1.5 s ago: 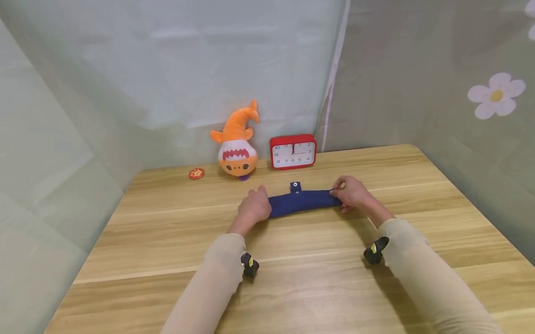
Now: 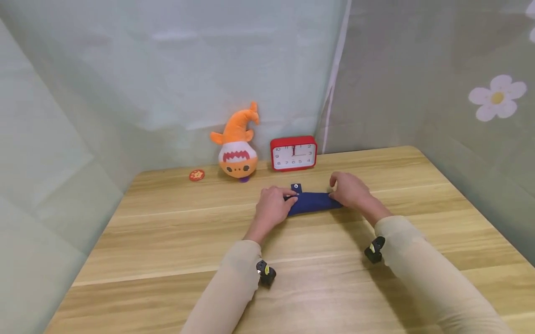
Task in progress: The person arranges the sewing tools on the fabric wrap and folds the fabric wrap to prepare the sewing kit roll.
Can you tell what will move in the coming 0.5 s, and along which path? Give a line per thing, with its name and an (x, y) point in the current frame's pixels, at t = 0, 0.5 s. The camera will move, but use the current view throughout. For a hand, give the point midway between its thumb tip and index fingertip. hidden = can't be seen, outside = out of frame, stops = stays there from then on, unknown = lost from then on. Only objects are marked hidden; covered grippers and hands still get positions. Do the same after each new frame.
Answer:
right hand: (322, 191) (292, 184)

